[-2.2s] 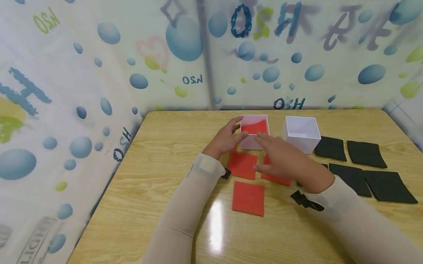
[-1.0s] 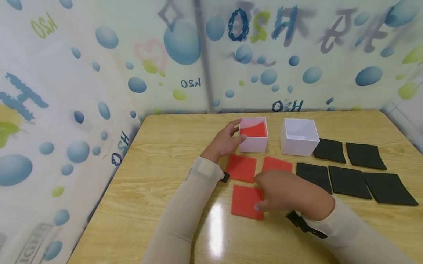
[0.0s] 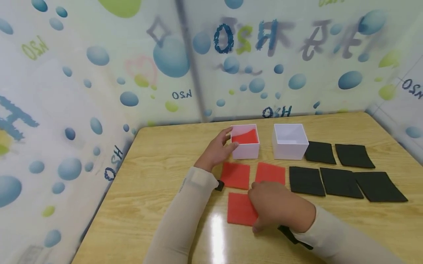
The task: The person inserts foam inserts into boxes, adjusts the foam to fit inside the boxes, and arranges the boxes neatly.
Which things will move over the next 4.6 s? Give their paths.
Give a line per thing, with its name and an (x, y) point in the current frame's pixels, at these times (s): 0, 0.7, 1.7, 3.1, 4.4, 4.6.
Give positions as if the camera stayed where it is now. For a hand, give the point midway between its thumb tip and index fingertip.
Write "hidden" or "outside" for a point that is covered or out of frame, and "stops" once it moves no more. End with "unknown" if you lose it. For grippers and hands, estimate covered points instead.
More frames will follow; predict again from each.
red foam square: (243, 210) (243, 210) (243, 210) (241, 189) (247, 141) (248, 135)
right hand: (250, 217) (249, 217) (252, 214) (250, 186) (256, 141) (256, 135)

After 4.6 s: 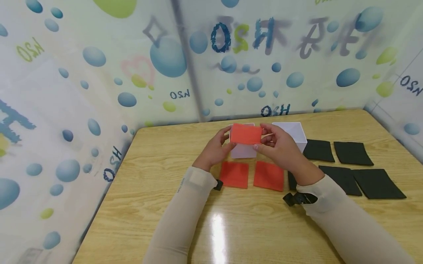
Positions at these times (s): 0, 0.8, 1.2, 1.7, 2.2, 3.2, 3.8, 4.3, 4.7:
right hand: (254, 134) (250, 128) (249, 129) (249, 132) (243, 138) (239, 151) stops

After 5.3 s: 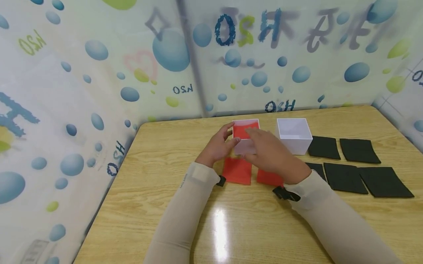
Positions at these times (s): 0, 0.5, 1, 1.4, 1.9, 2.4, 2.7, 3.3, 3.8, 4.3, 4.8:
red foam square: (237, 171) (237, 171) (237, 171) (237, 171) (237, 170) (237, 168) (238, 165) (246, 156) (255, 144) (255, 146) (265, 191)
right hand: (240, 145) (238, 164) (239, 172) (240, 175) (242, 175) (242, 171) (241, 166) (248, 153) (254, 137) (257, 135) (253, 143)

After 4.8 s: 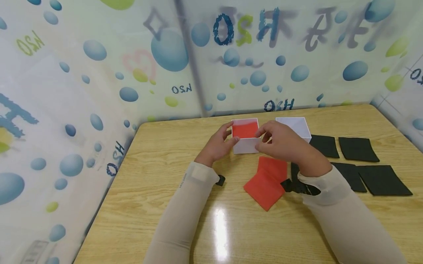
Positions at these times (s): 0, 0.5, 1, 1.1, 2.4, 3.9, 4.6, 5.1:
red foam square: (264, 191) (264, 191) (264, 189) (264, 189) (244, 142) (247, 126) stops
right hand: (252, 143) (256, 169) (260, 172) (260, 173) (256, 131) (255, 128) (251, 132) (241, 144)

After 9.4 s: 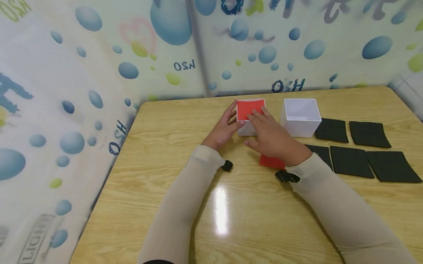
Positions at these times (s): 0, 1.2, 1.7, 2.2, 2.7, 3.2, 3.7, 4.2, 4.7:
red foam square: (271, 162) (271, 162) (271, 162) (278, 154) (275, 149) (270, 141) (268, 124) (256, 112) (255, 103)
right hand: (244, 130) (278, 160) (281, 164) (281, 161) (275, 148) (270, 139) (271, 123) (263, 111) (260, 102)

